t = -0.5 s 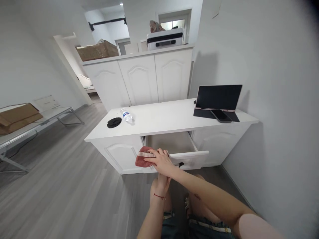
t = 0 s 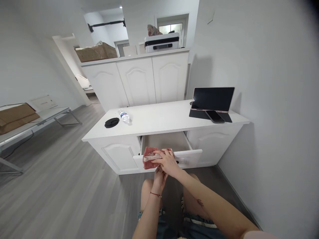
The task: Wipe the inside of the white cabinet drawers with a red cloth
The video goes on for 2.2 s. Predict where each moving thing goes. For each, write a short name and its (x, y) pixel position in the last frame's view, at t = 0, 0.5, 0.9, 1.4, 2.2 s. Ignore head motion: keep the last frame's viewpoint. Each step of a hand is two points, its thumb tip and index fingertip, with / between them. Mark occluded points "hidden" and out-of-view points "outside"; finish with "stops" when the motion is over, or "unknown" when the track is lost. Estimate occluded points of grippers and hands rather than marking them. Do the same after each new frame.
red patterned cloth: (153, 157) (171, 157) (186, 158) (186, 164) (146, 164)
left hand: (163, 163)/(163, 163) (165, 164)/(163, 165) (165, 162)/(164, 165) (165, 163)/(163, 166) (147, 188)/(143, 188)
right hand: (158, 162)/(150, 161) (177, 162)/(168, 161) (191, 164)/(182, 161) (182, 169)/(189, 161) (148, 163)/(149, 162)

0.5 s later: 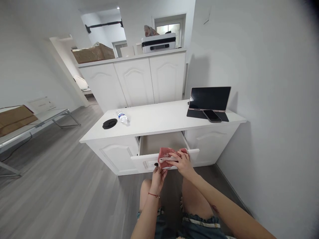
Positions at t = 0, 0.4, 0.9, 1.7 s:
red patterned cloth: (168, 157) (184, 157) (185, 164) (144, 164)
left hand: (163, 164)/(161, 165) (163, 163)/(162, 165) (163, 163)/(161, 166) (145, 188)/(142, 188)
right hand: (175, 162)/(166, 161) (189, 163)/(180, 161) (180, 169)/(187, 161) (146, 164)/(147, 163)

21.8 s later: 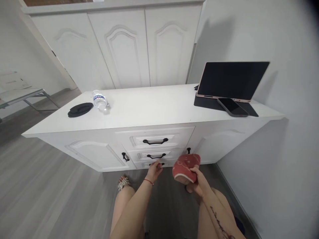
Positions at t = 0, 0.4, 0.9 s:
red patterned cloth: (185, 168) (174, 197) (160, 231)
left hand: (159, 159)/(158, 162) (167, 189)/(165, 190) (157, 228)/(153, 223)
right hand: (189, 169)/(194, 171) (178, 205)/(175, 192) (171, 228)/(164, 204)

